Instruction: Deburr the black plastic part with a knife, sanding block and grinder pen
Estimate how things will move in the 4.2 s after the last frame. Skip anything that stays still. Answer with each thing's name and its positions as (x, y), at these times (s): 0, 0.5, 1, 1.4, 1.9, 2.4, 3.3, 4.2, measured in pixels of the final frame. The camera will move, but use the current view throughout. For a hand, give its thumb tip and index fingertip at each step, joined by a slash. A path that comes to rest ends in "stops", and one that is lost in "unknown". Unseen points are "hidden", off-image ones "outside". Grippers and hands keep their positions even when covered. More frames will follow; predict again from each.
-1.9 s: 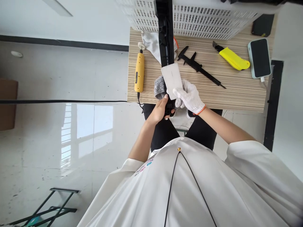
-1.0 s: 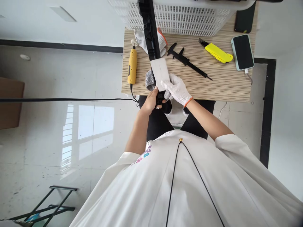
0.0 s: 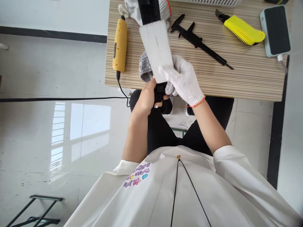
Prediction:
long black plastic part: (151, 14) (149, 39) (149, 37) (147, 40) (148, 41) (145, 44) (146, 51) (147, 57)
white and grey sanding block: (157, 50) (162, 38) (168, 37) (162, 42) (165, 41) (157, 45) (158, 49) (163, 51)
left hand: (158, 69)/(166, 84) (155, 67)/(167, 83) (156, 67)/(166, 82) (157, 68)/(165, 84) (156, 67)/(167, 83) (150, 78)/(146, 77) (197, 140)/(203, 116) (205, 117)/(206, 113)
right hand: (158, 54)/(165, 63) (159, 42)/(163, 53) (160, 44)/(167, 60) (158, 51)/(165, 61) (160, 48)/(165, 61) (157, 57)/(164, 64) (159, 55)/(164, 64) (163, 50)/(169, 63)

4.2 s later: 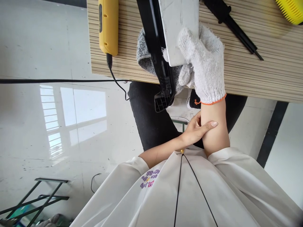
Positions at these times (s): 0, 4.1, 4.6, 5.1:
long black plastic part: (154, 35) (179, 111) hidden hidden
white and grey sanding block: (180, 26) (270, 33) (274, 68) (273, 77)
left hand: (219, 122)/(217, 114) (181, 140)/(184, 121) unknown
right hand: (180, 25)/(185, 47) (262, 54)/(258, 25) (224, 93)/(263, 59) (256, 88)/(257, 84)

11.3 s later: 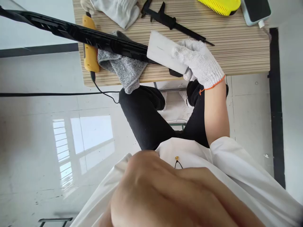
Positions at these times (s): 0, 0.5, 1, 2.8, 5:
long black plastic part: (97, 39) (92, 34) (92, 35) hidden outside
white and grey sanding block: (168, 52) (170, 54) (170, 54) (167, 115) (157, 46)
right hand: (168, 52)/(174, 55) (169, 51)/(176, 55) (170, 48)/(175, 55) (172, 113)/(163, 98) (152, 40)/(150, 22)

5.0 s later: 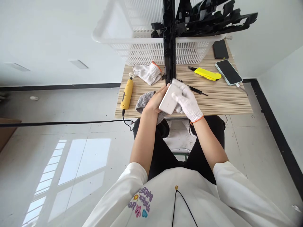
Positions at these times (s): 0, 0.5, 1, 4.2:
white and grey sanding block: (170, 99) (170, 101) (166, 107) (163, 100)
right hand: (169, 98)/(168, 87) (169, 96)/(168, 87) (169, 95)/(168, 86) (168, 103)/(171, 99)

